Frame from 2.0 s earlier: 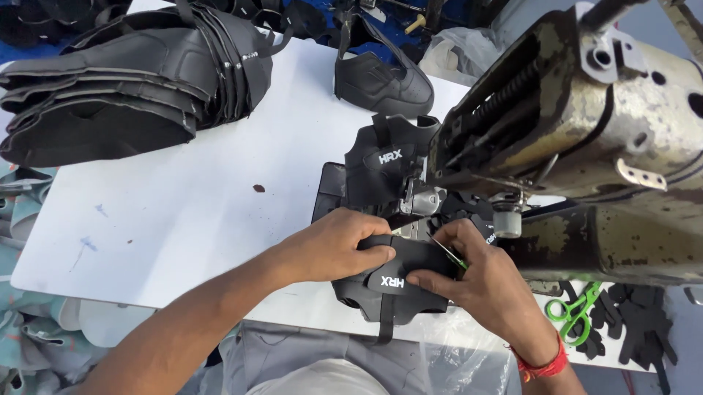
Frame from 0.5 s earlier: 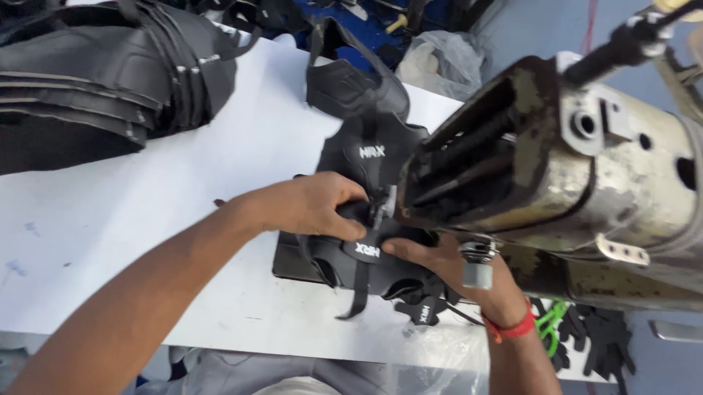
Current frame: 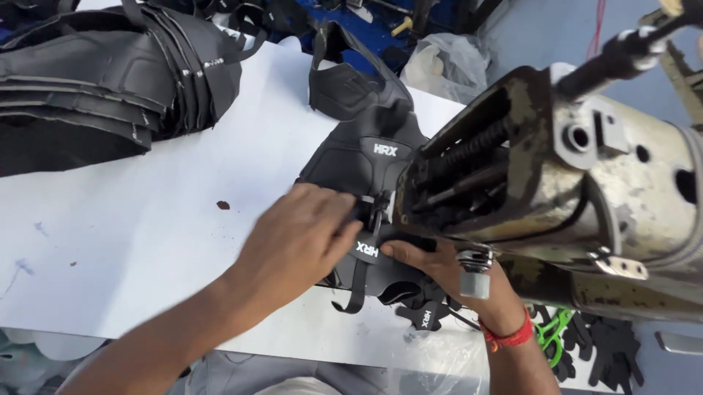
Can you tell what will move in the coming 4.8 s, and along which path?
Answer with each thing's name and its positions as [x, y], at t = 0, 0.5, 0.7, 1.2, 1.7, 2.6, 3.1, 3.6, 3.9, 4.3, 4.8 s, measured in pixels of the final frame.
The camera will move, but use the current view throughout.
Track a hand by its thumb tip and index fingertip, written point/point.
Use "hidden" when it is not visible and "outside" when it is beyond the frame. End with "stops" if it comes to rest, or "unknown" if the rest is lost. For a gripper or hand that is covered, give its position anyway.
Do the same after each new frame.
black HRX shoe upper: [362, 255] [359, 255] [354, 255] [365, 256] [371, 246] [368, 236] [370, 240] [370, 230] [361, 239] [349, 260] [349, 260]
black HRX shoe upper: [368, 156] [368, 156] [368, 156] [368, 156] [368, 156] [368, 156] [368, 156] [368, 156] [368, 156] [313, 184] [265, 157]
green thread snips: hidden hidden hidden [441, 253] [434, 262] hidden hidden hidden hidden hidden [412, 321]
left hand: [350, 223]/[346, 193] [362, 282]/[345, 225] [374, 266]/[363, 231] [374, 264]/[361, 214] [368, 231]/[380, 185] [358, 224]/[347, 191] [362, 227]/[344, 197] [335, 171]/[317, 191] [371, 192]/[343, 203] [288, 224]/[265, 207] [256, 208]/[234, 191]
right hand: [397, 257]/[397, 237] [392, 258]/[406, 242] [396, 256]/[403, 248] [407, 251]/[411, 240] [396, 255]/[406, 238] [415, 216]/[416, 197] [432, 212]/[439, 192] [435, 204]/[438, 185] [424, 209]/[431, 191] [475, 269]/[457, 262] [377, 311]/[412, 295]

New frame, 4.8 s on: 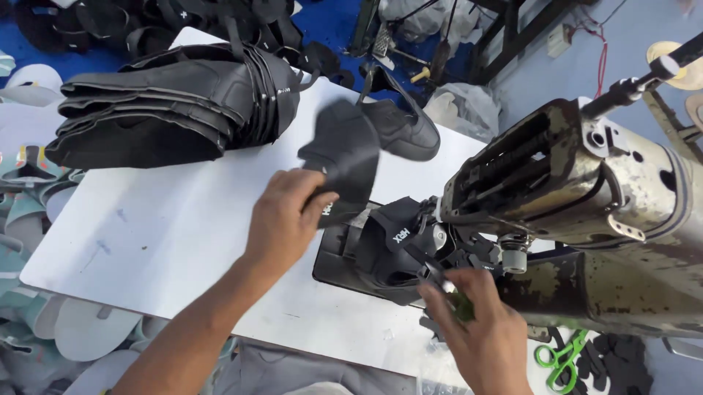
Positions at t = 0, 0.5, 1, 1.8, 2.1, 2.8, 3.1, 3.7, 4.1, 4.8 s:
black HRX shoe upper: [344, 159] [357, 139] [413, 77] hidden hidden hidden hidden hidden hidden hidden
green thread snips: [453, 296] [441, 301] [429, 306] [478, 284] [474, 266] [449, 262] [461, 259] [455, 254] [456, 253] [474, 260]
left hand: [334, 197]/[320, 183] [337, 214]/[341, 203] [365, 122]/[381, 85] [399, 249]/[400, 222] [397, 254]/[396, 232] [407, 247]/[401, 235] [402, 252]/[399, 232] [404, 246]/[400, 231] stops
right hand: [425, 286]/[451, 278] [364, 217]/[394, 215] [398, 302]/[424, 288] [446, 279]/[454, 266] [454, 256]/[443, 251] [412, 259]/[439, 268] [430, 249]/[448, 259] [422, 254]/[424, 253] [424, 249]/[427, 254] [443, 254]/[439, 248]

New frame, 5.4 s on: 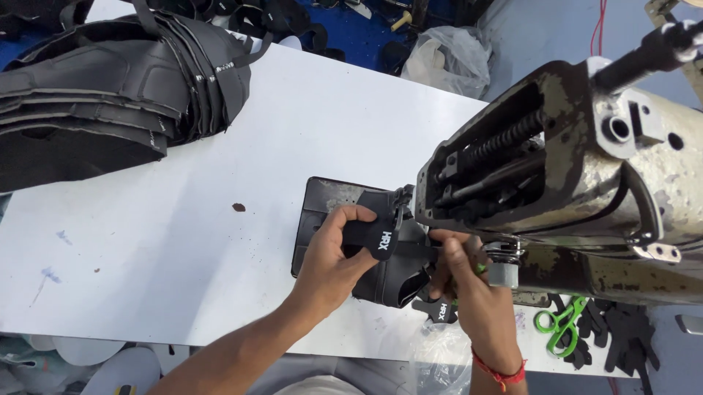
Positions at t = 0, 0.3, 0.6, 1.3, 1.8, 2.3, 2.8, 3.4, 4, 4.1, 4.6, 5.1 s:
black HRX shoe upper: [388, 248] [389, 247] [386, 248] [382, 247] [382, 243] [380, 241] [381, 239] [382, 237] [379, 237] [381, 237] [379, 221] [384, 220]
green thread snips: [475, 263] [467, 255] [466, 252] [448, 249] [446, 251] [444, 258] [442, 257] [443, 252] [450, 256] [450, 254] [450, 257] hidden
left hand: [384, 244]/[375, 220] [383, 245]/[375, 220] [385, 244]/[375, 219] [372, 244]/[367, 213] [381, 242]/[386, 234] [381, 240]/[385, 229] [382, 234]/[386, 220] [379, 237]/[384, 223] [380, 236]/[383, 221] [380, 235]/[385, 219] [380, 225]/[375, 221] [385, 232]/[376, 201]
right hand: [443, 245]/[431, 237] [428, 250]/[431, 231] [426, 249]/[428, 237] [405, 248]/[420, 227] [407, 245]/[421, 226] [409, 247]/[421, 228] [402, 249]/[412, 237] [405, 245]/[417, 237] [414, 241]/[419, 239] [416, 239]/[419, 243] [419, 256]/[419, 236] [385, 287]/[400, 266]

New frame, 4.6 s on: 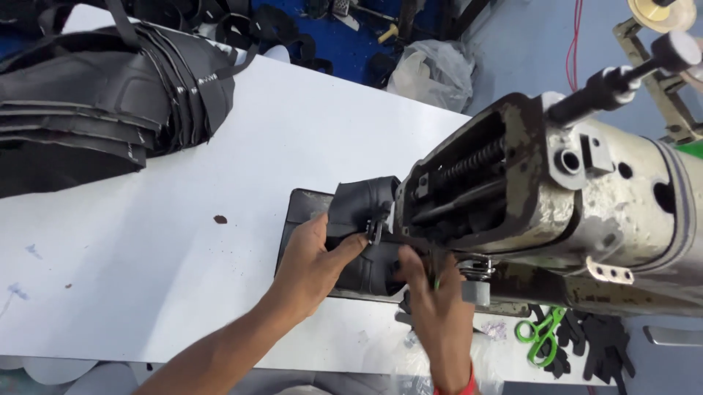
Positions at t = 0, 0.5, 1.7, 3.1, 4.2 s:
black HRX shoe upper: [366, 234] [369, 233] [374, 216] [363, 259] [372, 236]
left hand: [367, 239]/[362, 235] [371, 246]/[362, 215] [367, 223]/[362, 211] [359, 261]/[365, 222] [386, 222]/[392, 201]
right hand: [406, 268]/[406, 248] [372, 300]/[387, 279] [380, 283]/[394, 251] [418, 293]/[394, 252] [421, 272]/[412, 250]

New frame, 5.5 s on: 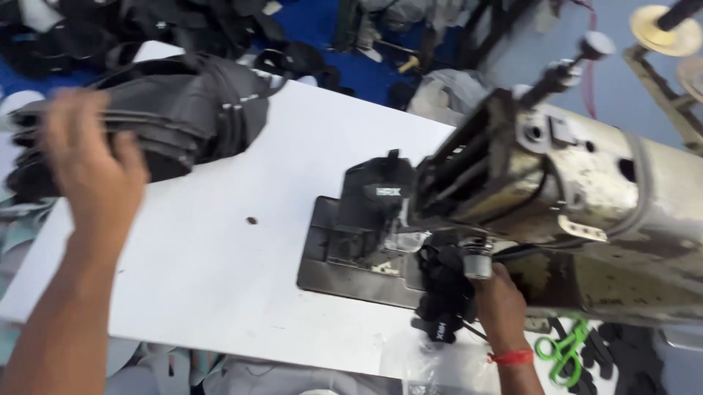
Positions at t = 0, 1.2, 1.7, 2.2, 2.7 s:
black shoe upper with pull strap: [110, 154] [217, 263] [363, 359] [379, 334] [385, 339]
green thread snips: hidden [478, 336] [491, 339] [507, 372] [440, 362]
black HRX logo patch: [438, 328] [434, 322] [445, 361] [454, 341] [381, 345]
left hand: [142, 137]/[113, 109] [276, 324]/[263, 288] [337, 357]/[349, 334] [376, 345]/[362, 301] [371, 333]/[372, 308]
right hand: [474, 276]/[477, 269] [456, 328]/[463, 316] [452, 356]/[452, 353] [455, 346]/[455, 346] [394, 351]/[421, 330]

